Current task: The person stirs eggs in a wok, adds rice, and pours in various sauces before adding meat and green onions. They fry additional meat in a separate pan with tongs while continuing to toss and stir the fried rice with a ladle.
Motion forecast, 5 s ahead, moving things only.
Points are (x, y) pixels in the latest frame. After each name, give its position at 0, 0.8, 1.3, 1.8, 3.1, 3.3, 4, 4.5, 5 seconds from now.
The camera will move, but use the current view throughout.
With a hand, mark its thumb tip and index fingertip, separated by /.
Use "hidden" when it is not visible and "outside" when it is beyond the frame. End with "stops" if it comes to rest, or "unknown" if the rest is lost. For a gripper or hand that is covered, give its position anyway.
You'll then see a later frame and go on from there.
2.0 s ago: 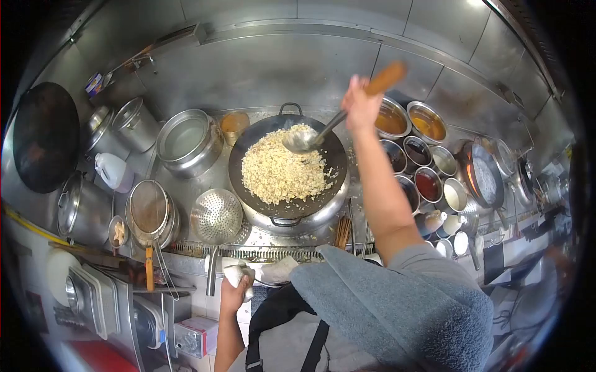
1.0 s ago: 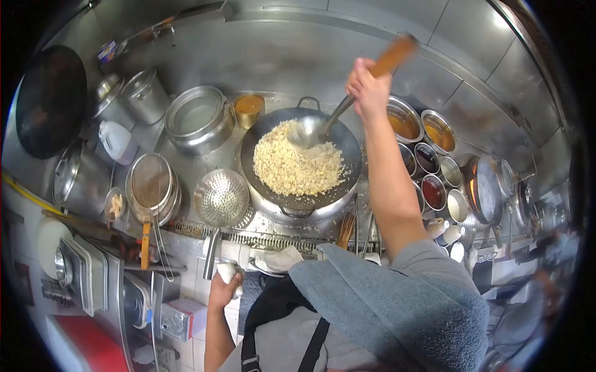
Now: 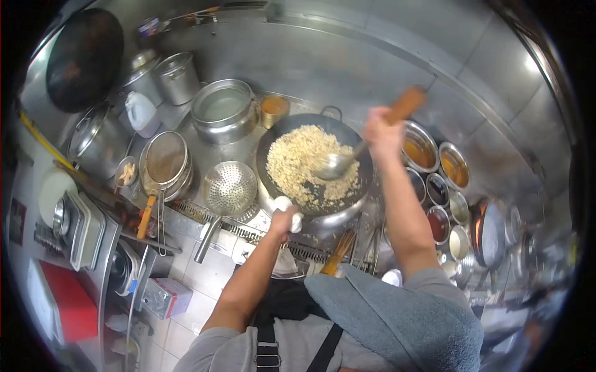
steel ladle with wooden handle: (359, 149) (315, 136) (333, 138) (383, 129) (352, 144) (369, 128) (307, 156) (340, 137) (323, 135)
black two-handled wok: (314, 165) (302, 162) (307, 161) (295, 190) (301, 185) (311, 167) stops
egg fried rice: (309, 165) (305, 166) (310, 163) (307, 188) (313, 167) (309, 171) (302, 163) (304, 162) (307, 169)
white folded cloth: (288, 211) (276, 204) (279, 205) (266, 240) (268, 250) (284, 212) (235, 244) stops
left hand: (292, 204)/(295, 207) (281, 191)/(286, 198) (289, 198)/(289, 202) (276, 227)/(280, 224) (278, 239)/(281, 233) (288, 211)/(291, 214) (236, 250)/(235, 231) (220, 228)/(216, 206) (225, 247)/(226, 238)
right hand: (374, 109)/(373, 118) (306, 116)/(311, 127) (323, 89)/(326, 103) (433, 49)/(432, 76) (358, 91)/(361, 102) (373, 57)/(378, 74) (284, 130)/(296, 143) (326, 83)/(331, 99) (318, 113)/(322, 127)

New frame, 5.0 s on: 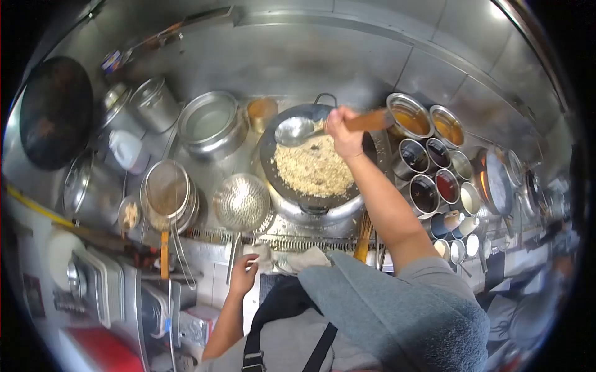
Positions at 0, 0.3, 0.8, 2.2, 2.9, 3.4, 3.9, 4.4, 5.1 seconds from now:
steel ladle with wooden handle: (326, 127) (393, 136) (358, 192) stops
small steel bowl: hidden hidden hidden outside (393, 358) (323, 133) (295, 169) outside outside
chopped green vegetables: hidden hidden hidden outside (386, 328) (315, 171) stops
left hand: (257, 263)/(256, 254) (267, 260)/(268, 253) (329, 327)/(342, 334) outside (376, 359)/(390, 348) (303, 139)/(327, 116) (287, 160)/(297, 142) outside outside
right hand: (324, 108)/(330, 120) (397, 86)/(397, 95) (394, 289)/(396, 282) outside outside (377, 341)/(385, 329) (370, 365)/(378, 357) outside outside

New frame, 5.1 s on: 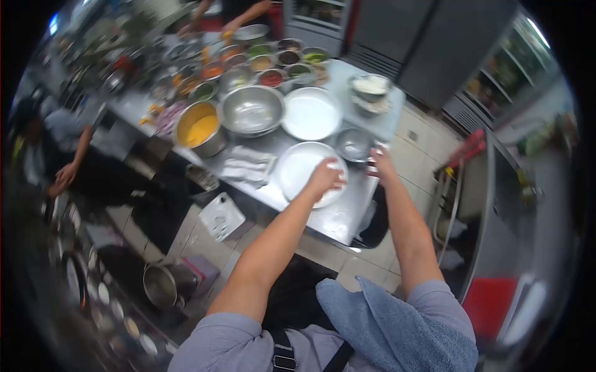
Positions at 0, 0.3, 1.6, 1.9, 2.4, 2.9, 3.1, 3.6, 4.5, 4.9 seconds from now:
long steel tongs: hidden hidden (173, 365) outside outside outside outside outside stops
left hand: (339, 170)/(336, 158) (217, 295)/(212, 286) outside outside outside outside outside outside outside outside
right hand: (371, 147)/(378, 144) (328, 146)/(330, 146) (179, 354)/(171, 356) (158, 368)/(163, 367) outside unknown

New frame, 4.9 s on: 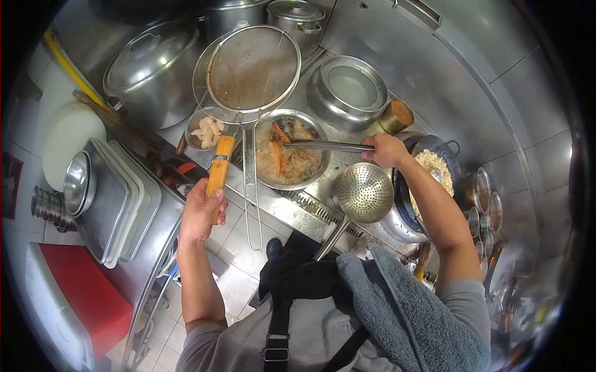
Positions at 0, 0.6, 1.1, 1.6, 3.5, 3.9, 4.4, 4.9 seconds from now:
fine mesh strainer with wire handle: (253, 69) (251, 73) (255, 70) (252, 77) (258, 81) stops
wire spider skimmer with wooden handle: (237, 80) (237, 84) (238, 81) (234, 89) (244, 92) stops
long steel tongs: (328, 145) (342, 137) (295, 155) (306, 146) (339, 158) (342, 152) (321, 153) (320, 161)
orange-brown fried meat piece: (278, 149) (288, 147) hidden hidden (308, 154) hidden hidden hidden
left hand: (223, 186)/(221, 185) (219, 192)/(217, 190) (220, 191)/(218, 190) (217, 202)/(216, 199) (223, 197)/(222, 197) (223, 199)/(222, 198) (222, 204)/(221, 203) (223, 204)/(221, 203)
right hand: (366, 154)/(366, 144) (382, 148)/(385, 136) (323, 151)/(324, 150) (343, 142)/(342, 144) (382, 173)/(380, 158) (383, 158)/(378, 142) (353, 157)/(356, 149) (349, 162)/(363, 171)

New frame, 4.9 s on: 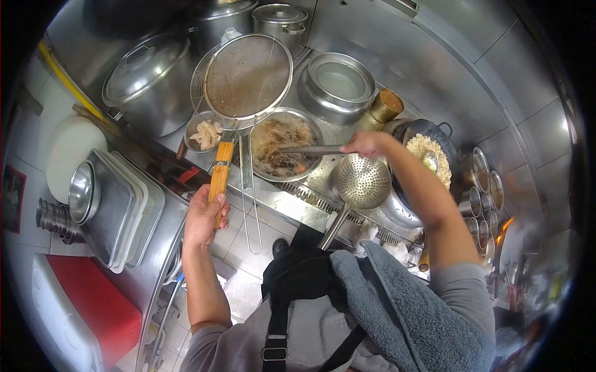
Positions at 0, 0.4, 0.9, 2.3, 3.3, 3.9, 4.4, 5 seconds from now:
fine mesh strainer with wire handle: (249, 76) (249, 79) (244, 79) (281, 132) (304, 146) (341, 136) (340, 99) (323, 130)
wire spider skimmer with wooden handle: (236, 86) (236, 91) (231, 91) (271, 139) (280, 148) stops
long steel tongs: (314, 150) (312, 158) (315, 158) (377, 140) (375, 212) (375, 212) (375, 212) (375, 201)
orange-brown fried meat piece: hidden (264, 130) (269, 151) (289, 125) (316, 147) (350, 128) (341, 91) (328, 127)
left hand: (224, 190)/(222, 190) (223, 190)/(221, 191) (220, 189)/(219, 190) (251, 215)/(247, 214) (286, 230)/(274, 219) (319, 239)/(318, 241) (298, 216)/(297, 217) (288, 229)/(287, 228)
right hand: (341, 147)/(356, 154) (339, 164)/(343, 169) (352, 169)/(351, 172) (406, 183)/(402, 184) (416, 270)/(417, 256) (420, 296)/(420, 288) (402, 264)/(410, 249) (388, 233)/(395, 216)

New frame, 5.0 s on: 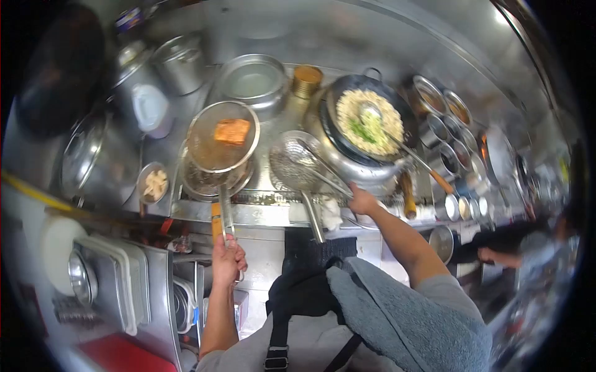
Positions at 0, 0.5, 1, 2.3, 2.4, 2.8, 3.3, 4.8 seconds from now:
steel ladle with wooden handle: (410, 153) (410, 153) (410, 153) (410, 153) (410, 153) (410, 153) (410, 153) (411, 77)
fine mesh strainer with wire handle: (223, 137) (201, 148) (247, 129) outside outside hidden (497, 363) (361, 104)
long steel tongs: (325, 174) (298, 145) (333, 178) hidden hidden hidden hidden (343, 176)
orange-brown fried meat piece: (232, 131) (222, 140) (238, 134) outside outside outside outside hidden
left hand: (234, 238)/(233, 237) (226, 237)/(224, 237) (227, 237)/(223, 239) outside outside outside (453, 359)/(457, 351) (346, 212)/(333, 194)
right hand: (351, 199)/(352, 180) (334, 172)/(337, 144) (355, 204)/(358, 180) outside outside outside outside (436, 41)/(436, 51)

